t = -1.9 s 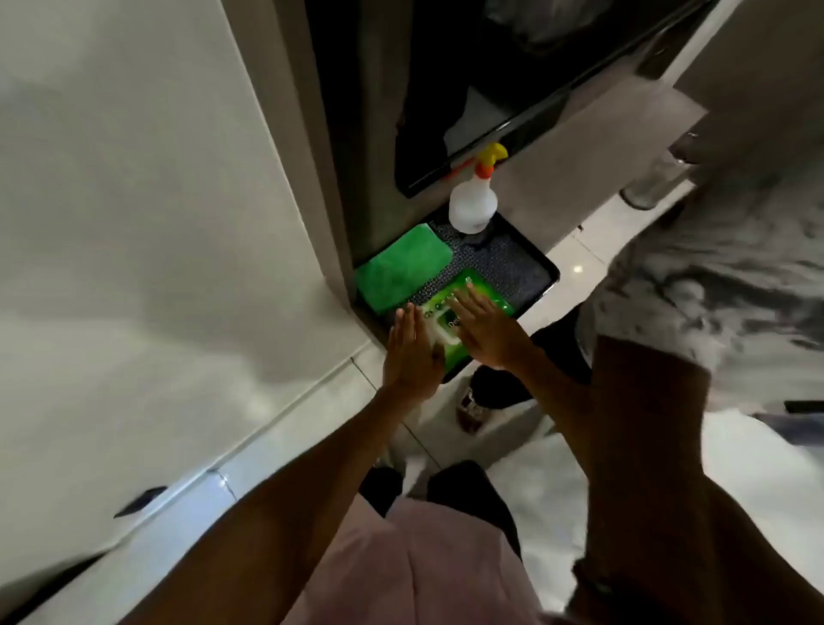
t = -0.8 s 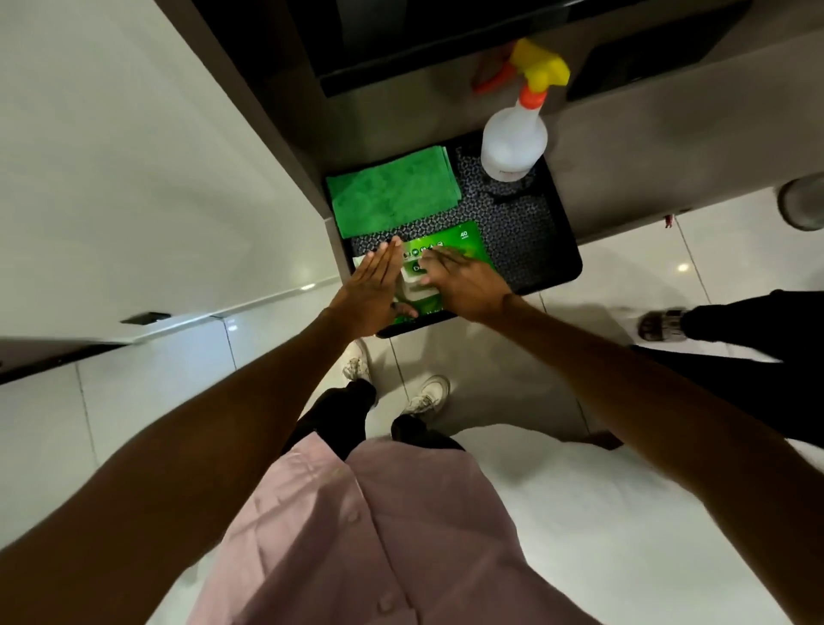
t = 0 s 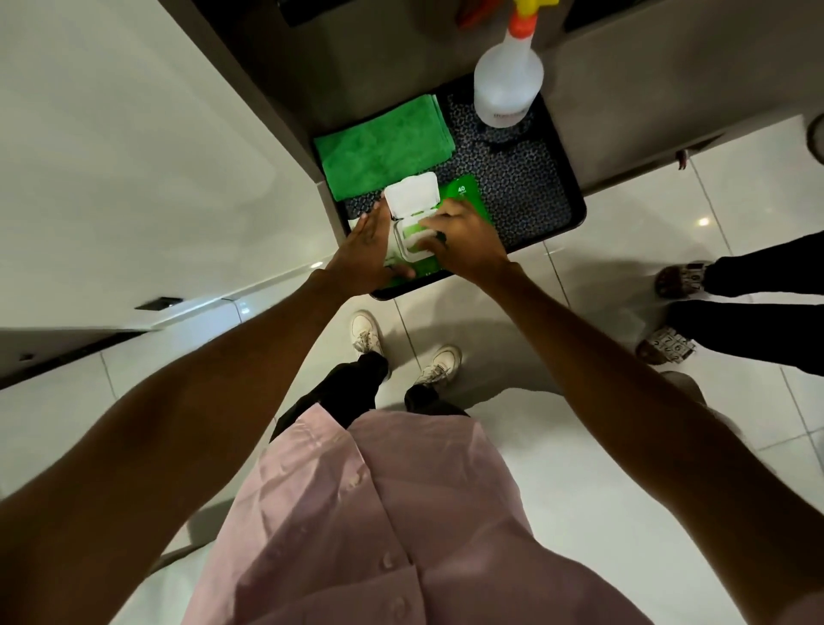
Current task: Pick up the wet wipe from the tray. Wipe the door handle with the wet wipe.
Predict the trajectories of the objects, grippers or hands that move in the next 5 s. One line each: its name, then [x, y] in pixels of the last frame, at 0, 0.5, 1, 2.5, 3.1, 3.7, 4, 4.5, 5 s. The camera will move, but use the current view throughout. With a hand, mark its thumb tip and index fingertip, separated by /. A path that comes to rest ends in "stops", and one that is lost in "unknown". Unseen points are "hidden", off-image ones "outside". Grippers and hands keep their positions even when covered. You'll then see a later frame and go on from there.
white wet wipe: hidden [421, 226] [458, 189] outside outside outside outside outside outside
left hand: [417, 273]/[377, 200] [420, 276]/[381, 200] [416, 271]/[416, 222] outside outside outside outside outside outside
right hand: [419, 239]/[429, 230] [438, 217]/[439, 219] [473, 189]/[469, 182] outside outside outside outside outside outside

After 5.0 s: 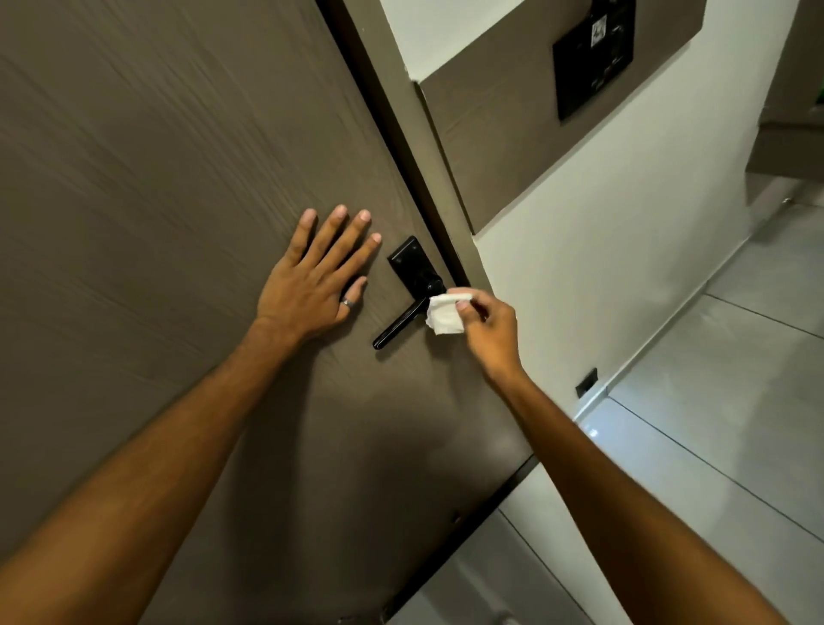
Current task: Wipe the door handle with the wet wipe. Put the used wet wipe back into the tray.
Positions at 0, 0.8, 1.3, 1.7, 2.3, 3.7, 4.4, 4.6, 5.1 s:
white wet wipe: [447, 313] [430, 282] [412, 310] [378, 341] [452, 274] [408, 371] outside outside outside
left hand: [364, 276]/[374, 226] [365, 276]/[375, 225] [368, 277]/[377, 224] [366, 276]/[375, 224] [366, 277]/[374, 225] [382, 281]/[382, 233] [804, 175]/[804, 165] outside outside
right hand: [460, 305]/[452, 292] [422, 308]/[439, 272] [409, 340]/[407, 310] [393, 361]/[381, 340] [457, 291]/[461, 271] [426, 372]/[412, 358] outside outside outside

